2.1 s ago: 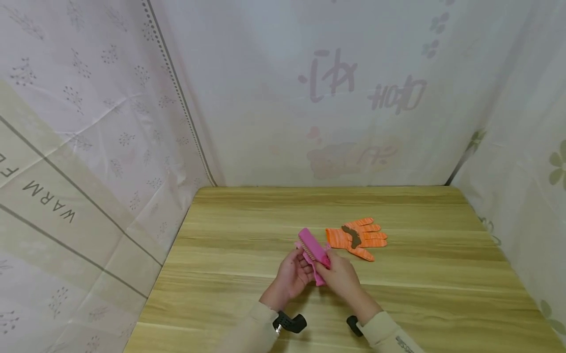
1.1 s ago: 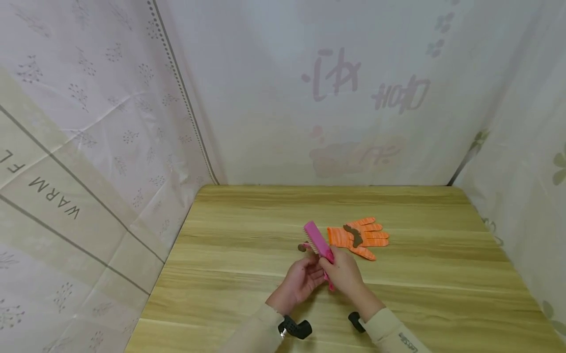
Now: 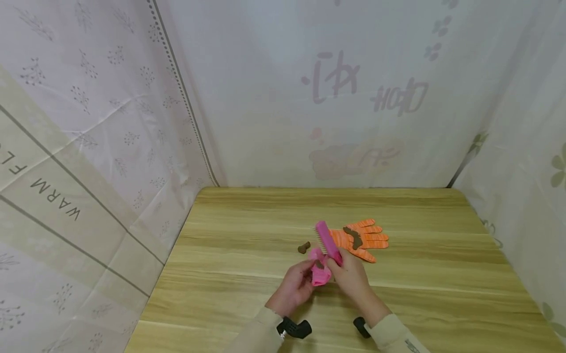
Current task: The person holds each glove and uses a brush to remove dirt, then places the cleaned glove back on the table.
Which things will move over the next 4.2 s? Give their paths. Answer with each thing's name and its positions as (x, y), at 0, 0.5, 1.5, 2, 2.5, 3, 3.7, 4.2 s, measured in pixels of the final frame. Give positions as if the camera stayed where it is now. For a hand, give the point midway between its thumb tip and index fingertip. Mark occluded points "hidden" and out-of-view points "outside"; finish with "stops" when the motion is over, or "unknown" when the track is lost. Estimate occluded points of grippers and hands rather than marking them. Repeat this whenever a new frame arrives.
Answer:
pink brush: (329, 243) (334, 244) (329, 247) (319, 251) (320, 251) (315, 250) (319, 253) (313, 249)
pink glove: (320, 269) (319, 267) (308, 259) stops
left hand: (327, 258) (316, 249) (310, 242) (311, 245) (313, 243) (316, 242) (307, 243) (316, 243)
right hand: (339, 260) (345, 262) (343, 264) (332, 259) (334, 266) (325, 258) (331, 267) (322, 257)

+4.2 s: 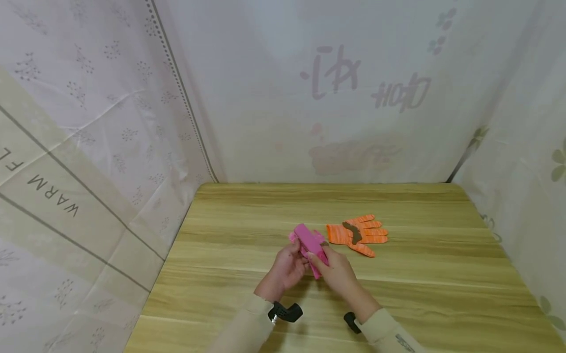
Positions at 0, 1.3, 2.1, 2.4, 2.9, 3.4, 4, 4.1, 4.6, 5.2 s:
right hand: (321, 252) (323, 248) (326, 262) (327, 261) (330, 262) (320, 253) (326, 262) (328, 262) (331, 262) (327, 256)

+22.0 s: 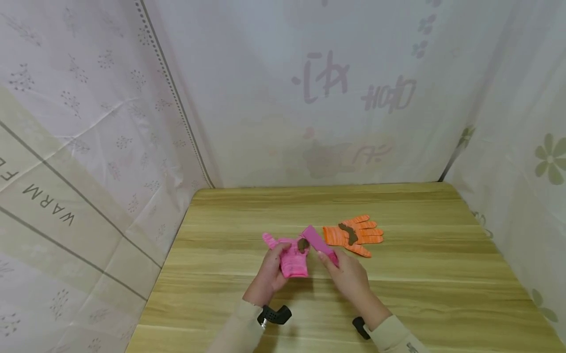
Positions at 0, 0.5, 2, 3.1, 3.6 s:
pink brush: (320, 245) (309, 250) (312, 245) (306, 246) (313, 247)
right hand: (333, 258) (323, 262) (323, 251) (321, 256) (326, 257)

